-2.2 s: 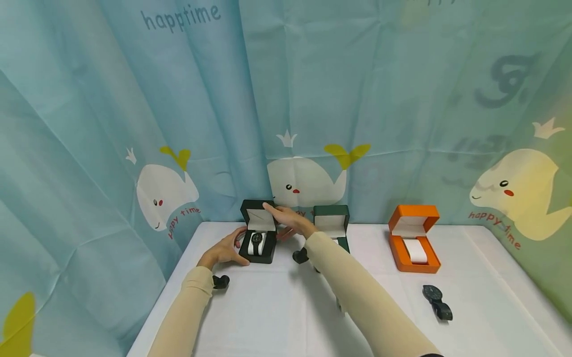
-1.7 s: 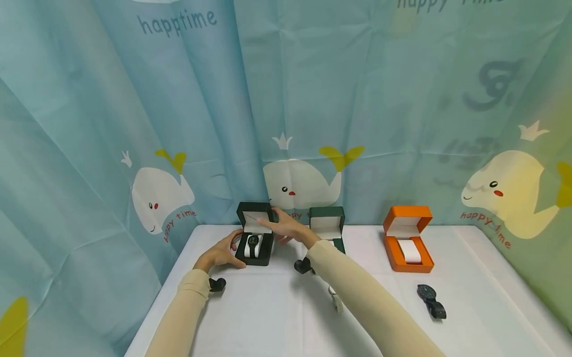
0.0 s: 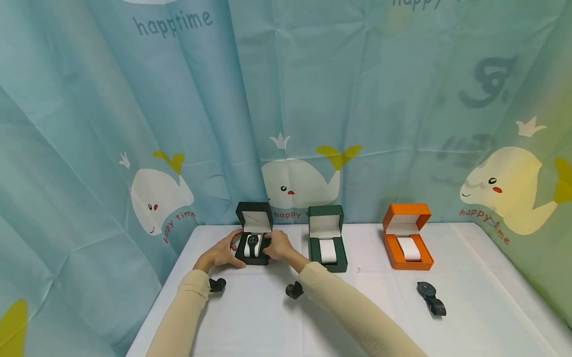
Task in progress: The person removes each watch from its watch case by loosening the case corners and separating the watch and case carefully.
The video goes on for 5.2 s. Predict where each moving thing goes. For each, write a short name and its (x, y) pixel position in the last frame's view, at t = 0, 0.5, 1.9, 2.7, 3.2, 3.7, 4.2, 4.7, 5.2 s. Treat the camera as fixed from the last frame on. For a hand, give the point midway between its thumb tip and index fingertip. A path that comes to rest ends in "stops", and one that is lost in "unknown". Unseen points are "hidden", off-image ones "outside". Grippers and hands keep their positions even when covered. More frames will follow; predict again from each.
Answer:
left hand: (243, 248) (243, 248) (243, 245) (249, 244) (251, 245) (251, 245) (252, 245) (251, 242) (249, 237)

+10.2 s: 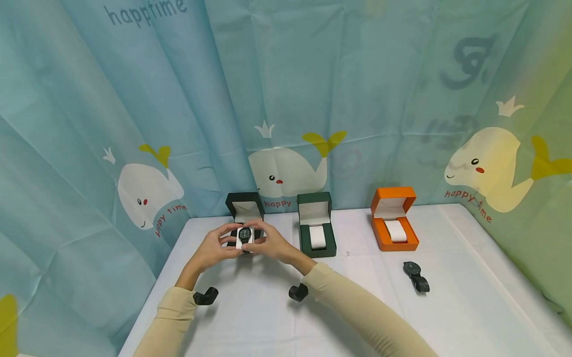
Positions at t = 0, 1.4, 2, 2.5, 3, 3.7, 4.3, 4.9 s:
black wristwatch with a slim strap: (245, 236) (248, 237) (248, 237) (250, 238) (253, 239) (261, 240) stops
right hand: (242, 237) (243, 239) (243, 240) (244, 241) (247, 241) (256, 241) stops

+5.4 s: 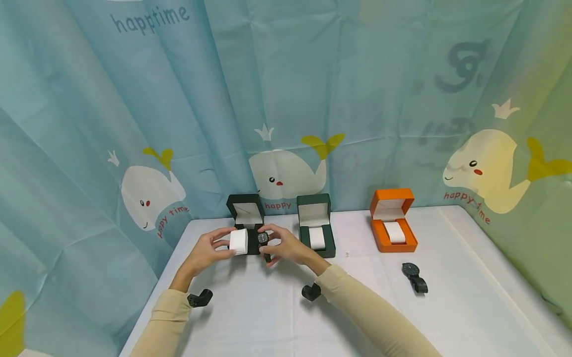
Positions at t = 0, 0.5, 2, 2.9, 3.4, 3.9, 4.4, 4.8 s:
black wristwatch with a slim strap: (264, 242) (260, 244) (238, 273) (237, 277) stops
white watch cushion: (239, 242) (235, 238) (233, 231) (234, 231) stops
left hand: (235, 241) (232, 237) (229, 230) stops
right hand: (258, 242) (254, 246) (232, 273) (230, 278) (233, 279) (234, 279) (233, 274) (237, 270)

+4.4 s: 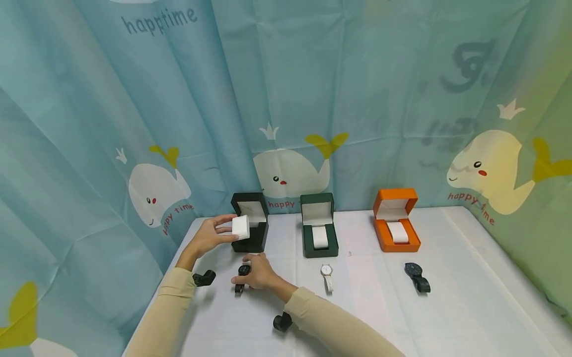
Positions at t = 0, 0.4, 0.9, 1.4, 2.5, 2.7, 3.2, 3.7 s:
right hand: (237, 271) (241, 268) (243, 264) (250, 261) (265, 256) stops

